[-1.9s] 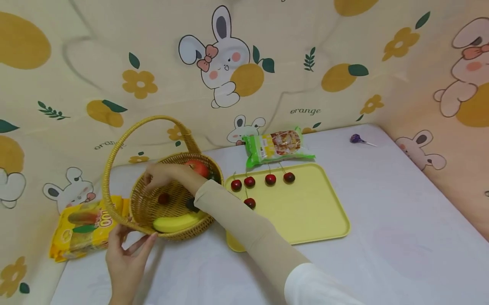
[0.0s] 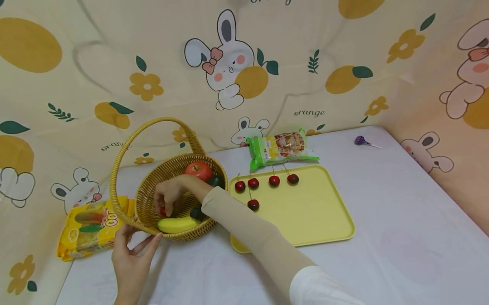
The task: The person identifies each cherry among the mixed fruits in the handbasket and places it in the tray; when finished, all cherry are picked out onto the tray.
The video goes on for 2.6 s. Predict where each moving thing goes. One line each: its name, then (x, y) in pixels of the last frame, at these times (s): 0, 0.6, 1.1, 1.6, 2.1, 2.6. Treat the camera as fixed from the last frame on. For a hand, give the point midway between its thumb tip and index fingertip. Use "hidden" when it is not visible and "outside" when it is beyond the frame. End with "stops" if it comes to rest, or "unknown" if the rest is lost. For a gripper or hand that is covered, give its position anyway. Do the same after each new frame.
dark red cherry: (164, 211) (160, 172) (210, 162) (270, 180) (280, 200) (283, 200)
right hand: (168, 214) (160, 178) (209, 158) (272, 181) (283, 202) (286, 202)

